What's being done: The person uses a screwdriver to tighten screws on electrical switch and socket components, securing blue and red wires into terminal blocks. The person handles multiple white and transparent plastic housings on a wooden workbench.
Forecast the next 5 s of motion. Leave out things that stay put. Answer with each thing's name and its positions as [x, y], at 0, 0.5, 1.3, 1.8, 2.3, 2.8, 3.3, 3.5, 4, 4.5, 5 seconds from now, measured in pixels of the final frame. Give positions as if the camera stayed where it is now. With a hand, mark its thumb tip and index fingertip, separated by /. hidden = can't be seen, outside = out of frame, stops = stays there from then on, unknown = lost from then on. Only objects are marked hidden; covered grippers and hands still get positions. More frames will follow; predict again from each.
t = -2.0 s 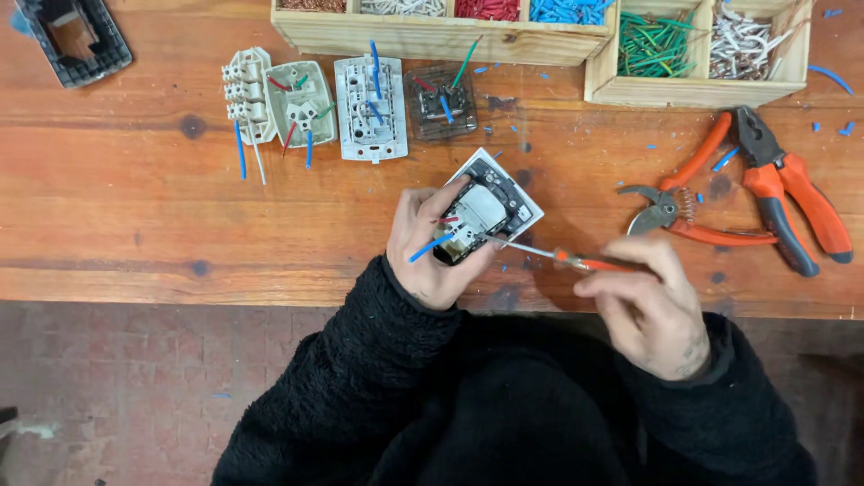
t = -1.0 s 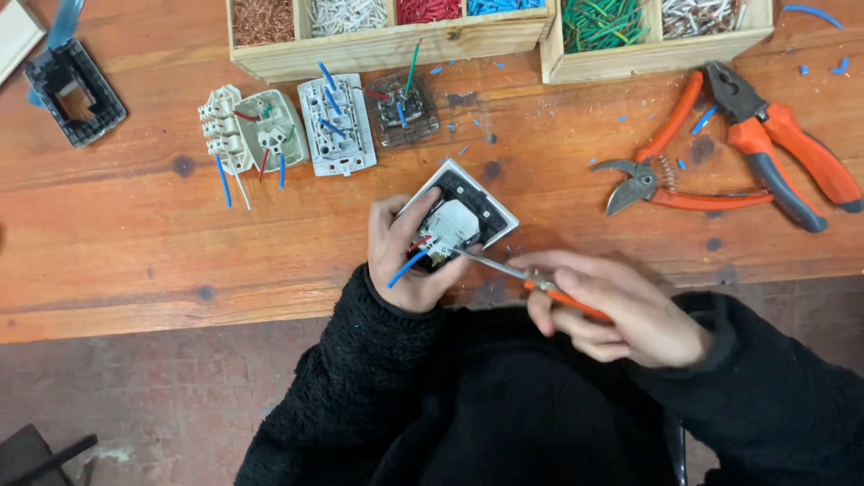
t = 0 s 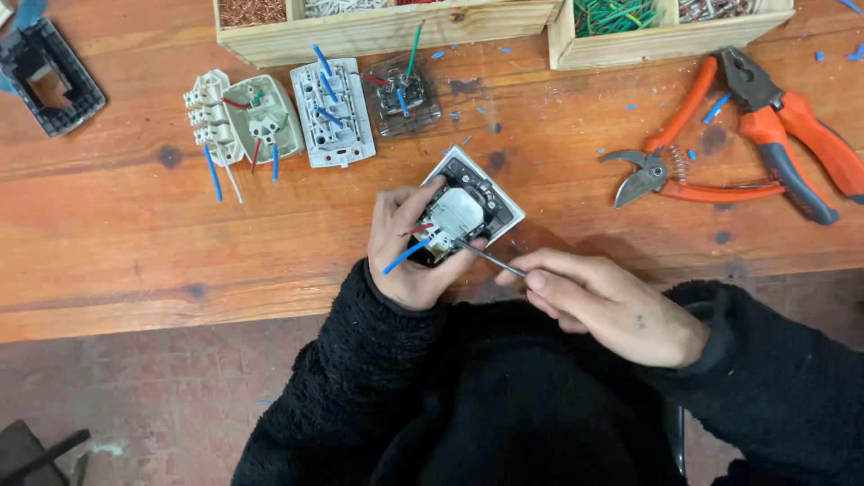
orange-handled screwdriver: [524, 275] [526, 283] [517, 259] [485, 245] [485, 245] [481, 239] [491, 243] [509, 259] [537, 267] [521, 255] [530, 267]
right hand: [530, 278]/[497, 291] [533, 290]/[487, 258] [519, 259]/[470, 240] [540, 284]/[494, 243] [554, 275]/[494, 242] [530, 265]/[496, 242] [536, 290]/[503, 241] [555, 294]/[511, 250] [542, 276]/[501, 254] [542, 278]/[488, 241] [541, 291]/[505, 250]

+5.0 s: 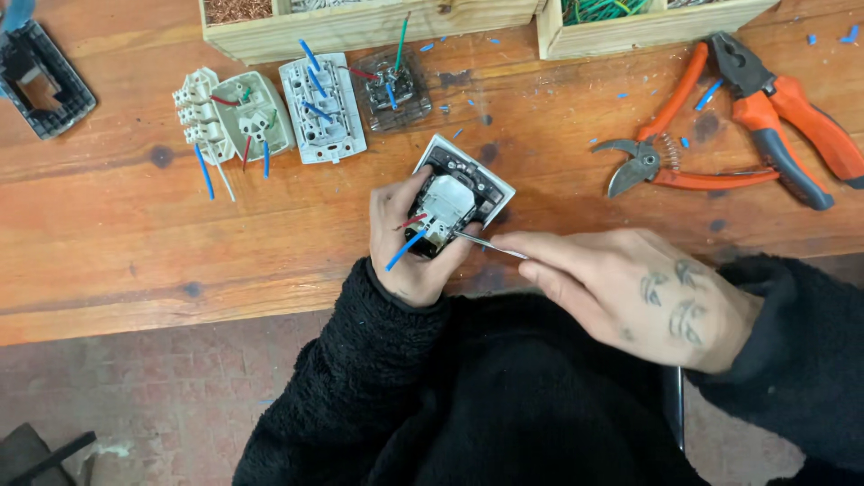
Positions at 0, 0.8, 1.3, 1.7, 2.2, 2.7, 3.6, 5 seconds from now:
orange-handled screwdriver: [520, 255] [512, 244] [504, 238] [496, 248] [518, 261] [526, 244] [513, 246] [512, 259]
short blue wire piece: [406, 248] [410, 252] [401, 246] [398, 255] [409, 262] [428, 259] [408, 253] [395, 256]
right hand: [531, 279]/[495, 240] [521, 253]/[484, 237] [515, 253]/[474, 224] [545, 260]/[507, 233] [530, 275]/[500, 255] [539, 250]/[512, 245] [523, 258]/[504, 251] [544, 295]/[509, 245]

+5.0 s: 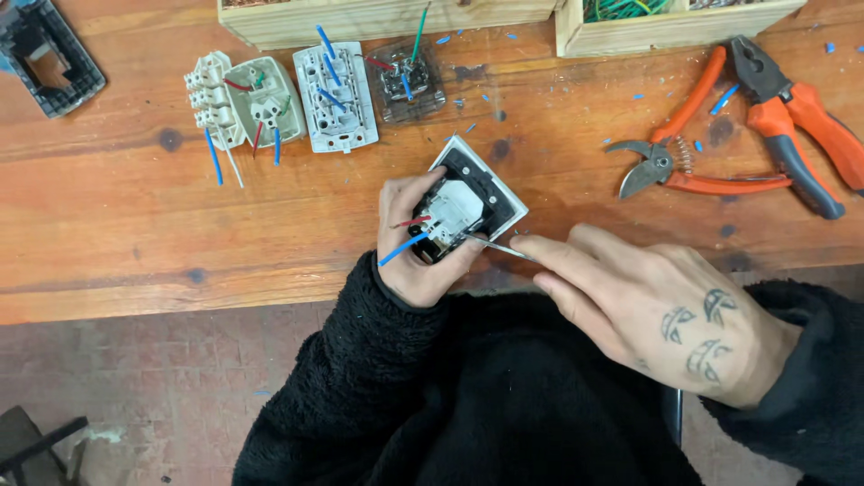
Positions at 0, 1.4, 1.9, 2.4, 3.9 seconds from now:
black and white socket plate: [459, 204] [434, 174] [438, 179] [471, 190] [451, 222]
orange-handled screwdriver: [521, 255] [588, 153] [506, 181] [545, 163] [581, 169]
short blue wire piece: [402, 248] [430, 219] [459, 202] [489, 224] [421, 216]
left hand: [477, 240]/[440, 172] [470, 221]/[372, 149] [469, 211]/[383, 141] [475, 228]/[424, 174] [419, 220]/[429, 164]
right hand: [552, 293]/[519, 241] [573, 173]/[578, 143] [485, 198]/[483, 157] [515, 173]/[509, 146] [596, 189]/[578, 152]

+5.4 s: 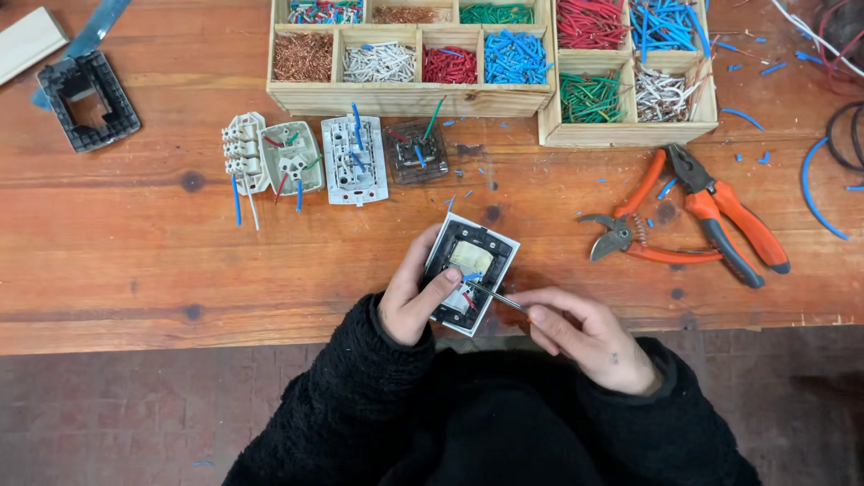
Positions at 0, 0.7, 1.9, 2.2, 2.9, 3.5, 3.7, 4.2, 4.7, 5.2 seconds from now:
black and white socket plate: [467, 274] [462, 277] [460, 270] [461, 277] [458, 276] [455, 277] [450, 276] [456, 276] [455, 276] [448, 277]
orange-handled screwdriver: [524, 309] [534, 298] [493, 286] [528, 297] [540, 296] [525, 309] [517, 301] [528, 308] [534, 300] [519, 308]
short blue wire piece: [471, 277] [453, 264] [454, 275] [449, 273] [445, 275] [438, 276] [430, 272] [436, 273] [449, 281] [435, 279]
left hand: [457, 269]/[452, 223] [445, 265]/[451, 227] [443, 269]/[442, 220] [444, 267]/[450, 223] [438, 272]/[439, 223] [434, 273]/[432, 221] [429, 271]/[429, 222] [432, 274]/[433, 222] [434, 276]/[434, 224] [426, 274]/[424, 223]
right hand: [536, 308]/[510, 300] [550, 299]/[505, 289] [524, 308]/[500, 286] [534, 306]/[503, 287] [522, 314]/[539, 253] [531, 331]/[533, 294] [556, 317]/[522, 289] [559, 360]/[535, 303] [597, 307]/[545, 299] [532, 333]/[534, 294]

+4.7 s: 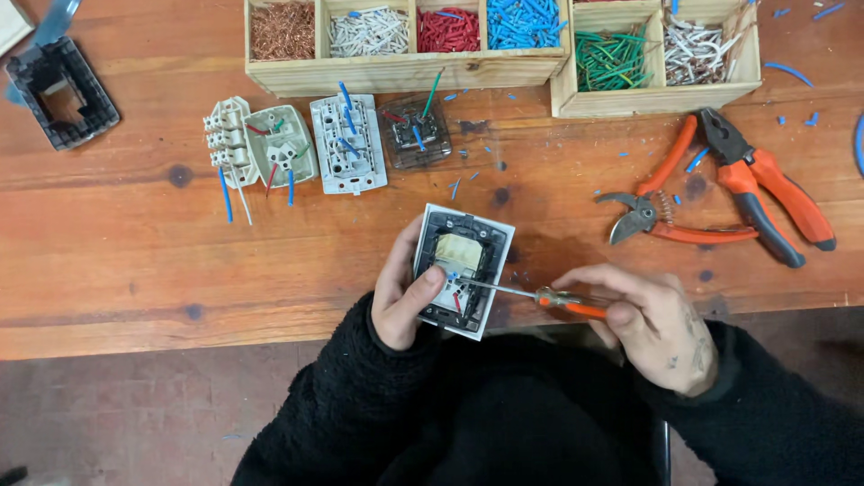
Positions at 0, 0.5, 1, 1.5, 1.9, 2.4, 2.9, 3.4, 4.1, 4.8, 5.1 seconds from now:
black and white socket plate: [459, 271] [453, 271] [462, 282] [463, 257] [460, 254] [462, 257] [460, 248] [458, 252] [450, 250] [446, 249] [437, 248]
orange-handled screwdriver: [545, 297] [529, 308] [536, 306] [589, 305] [535, 346] outside outside [624, 264] [538, 307] [529, 296] [519, 289]
short blue wire piece: [452, 277] [438, 274] [448, 265] [467, 262] [583, 143] outside hidden hidden hidden hidden hidden
left hand: [436, 274]/[435, 215] [428, 270]/[425, 213] [439, 264]/[457, 220] [452, 265]/[435, 208] [461, 256]/[431, 205] [450, 255]/[437, 208] [440, 247]/[434, 203] [436, 258]/[427, 205] [437, 254]/[424, 209] [436, 245]/[428, 212] [426, 240]/[416, 211]
right hand: [617, 310]/[558, 292] [544, 334]/[546, 294] [550, 319]/[545, 318] [524, 300]/[521, 249] [483, 285]/[477, 286] outside outside [630, 290]/[642, 254] [552, 322]/[551, 298] [540, 318]/[542, 291] [531, 303]/[529, 281]

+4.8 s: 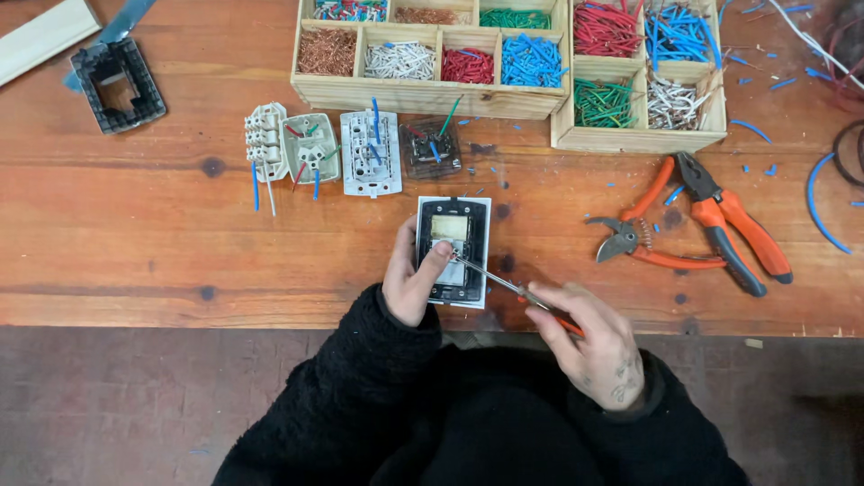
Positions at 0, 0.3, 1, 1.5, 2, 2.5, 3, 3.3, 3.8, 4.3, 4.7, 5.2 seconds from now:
orange-handled screwdriver: [525, 294] [517, 286] [514, 282] [523, 296] [507, 289] [528, 304] [533, 303] [529, 303] [528, 298] [535, 289] [532, 297] [527, 294]
right hand: [533, 316]/[537, 290] [526, 300]/[526, 279] [547, 294]/[522, 290] [538, 307]/[522, 288] [526, 300]/[512, 278] [542, 305]/[509, 290] [541, 306]/[506, 286] [538, 305]/[503, 284] [535, 306]/[506, 281] [550, 294]/[504, 277] [533, 312]/[508, 276] [530, 306]/[501, 277]

